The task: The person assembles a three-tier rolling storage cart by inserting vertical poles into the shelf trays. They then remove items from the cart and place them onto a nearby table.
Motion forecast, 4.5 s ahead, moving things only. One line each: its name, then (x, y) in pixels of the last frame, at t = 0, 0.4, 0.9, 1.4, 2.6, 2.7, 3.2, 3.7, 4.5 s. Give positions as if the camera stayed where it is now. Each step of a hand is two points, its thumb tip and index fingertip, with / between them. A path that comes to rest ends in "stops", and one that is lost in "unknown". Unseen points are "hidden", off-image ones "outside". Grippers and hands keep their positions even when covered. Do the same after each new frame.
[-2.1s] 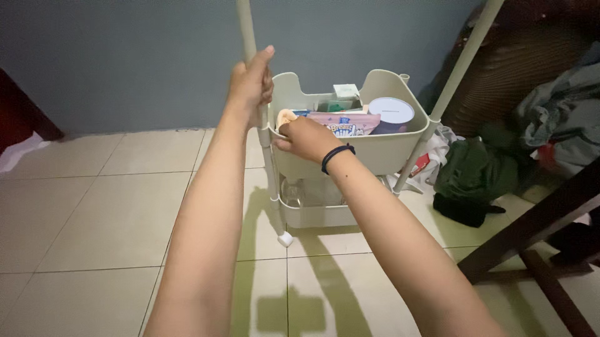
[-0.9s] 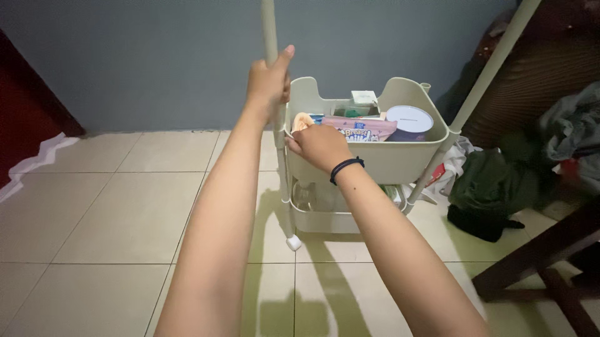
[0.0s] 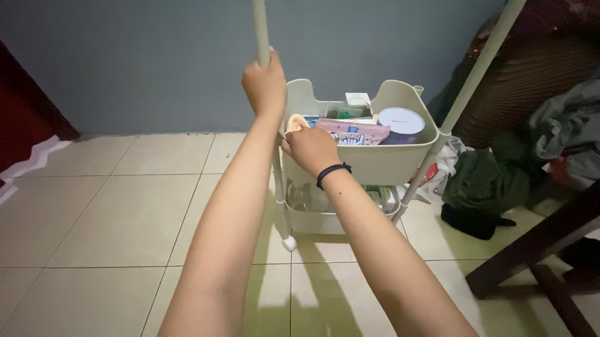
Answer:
left hand: (272, 50)/(279, 76) (284, 60)/(269, 80) (273, 54)/(280, 73) (277, 54)/(278, 77) (284, 56)/(272, 74) (281, 54)/(275, 73) (285, 56)/(274, 74) (278, 47)/(280, 74) (282, 55)/(275, 75)

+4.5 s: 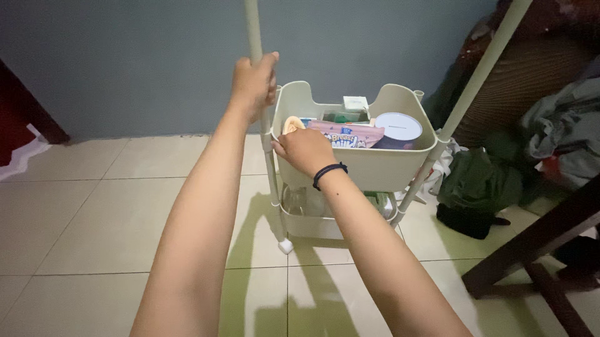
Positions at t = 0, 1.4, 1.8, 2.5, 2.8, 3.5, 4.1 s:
cream plastic pole: (256, 52) (244, 53) (246, 37) (226, 75) (238, 68) (281, 21) outside
cream rolling storage cart: (351, 169) (345, 166) (345, 165) (342, 180) stops
left hand: (274, 54)/(267, 75) (259, 48)/(257, 65) (258, 29)/(257, 55) (216, 53)/(231, 73) (227, 48)/(245, 62) outside/(302, 14) outside
right hand: (273, 145)/(287, 150) (273, 144)/(285, 150) (272, 145)/(285, 151) (279, 113)/(286, 121) (310, 76)/(301, 88) (355, 9)/(354, 22) outside

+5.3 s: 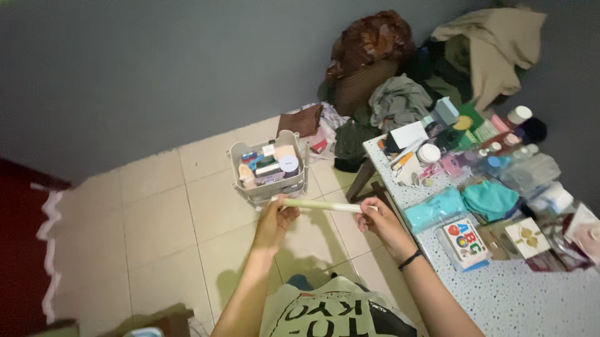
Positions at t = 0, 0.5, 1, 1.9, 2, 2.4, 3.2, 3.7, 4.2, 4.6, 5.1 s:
cream plastic pole: (324, 205) (354, 237) (378, 287) outside outside outside outside outside outside outside outside
left hand: (278, 199)/(285, 198) (312, 232)/(314, 228) (336, 258)/(339, 254) outside outside outside outside outside outside outside outside
right hand: (364, 206)/(363, 209) (394, 233)/(390, 236) (410, 300)/(405, 302) outside outside outside outside outside outside outside outside

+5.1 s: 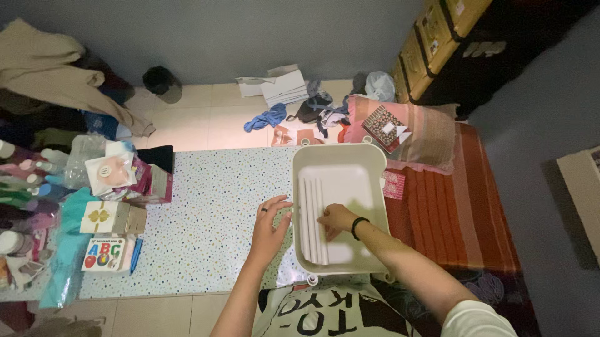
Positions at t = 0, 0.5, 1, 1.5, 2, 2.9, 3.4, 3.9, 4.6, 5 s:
left hand: (289, 216)/(291, 206) (289, 216)/(290, 206) (287, 216)/(288, 208) (269, 220)/(270, 212) (218, 244)/(218, 238) outside outside outside outside outside
right hand: (319, 219)/(326, 227) (314, 219)/(323, 227) (316, 222)/(322, 222) (308, 202)/(307, 200) (258, 234)/(256, 226) outside/(158, 325) outside outside outside outside

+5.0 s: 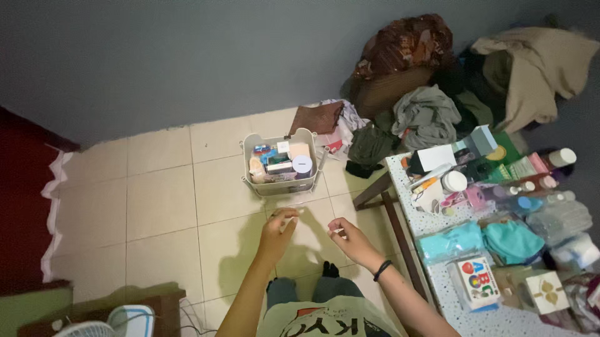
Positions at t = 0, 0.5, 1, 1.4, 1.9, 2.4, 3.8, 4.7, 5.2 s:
cream plastic pole: (322, 164) (322, 164) (322, 164) (322, 164) (322, 164) (322, 164) (312, 159) (311, 153) (310, 151)
cream rolling storage cart: (282, 168) (282, 168) (282, 168) (282, 168) (275, 166) (273, 163) (258, 154) stops
left hand: (294, 220)/(296, 216) (295, 215)/(296, 212) (305, 196)/(307, 192) (309, 177)/(306, 171) (314, 170)/(310, 162) (317, 161)/(313, 152) (323, 155)/(314, 162) (320, 147)/(315, 154) (317, 143)/(314, 153)
right hand: (331, 233)/(332, 229) (326, 230)/(328, 227) (320, 207)/(324, 202) (321, 178)/(327, 173) (318, 167)/(320, 166) (308, 174)/(318, 163) (304, 175)/(304, 177) stops

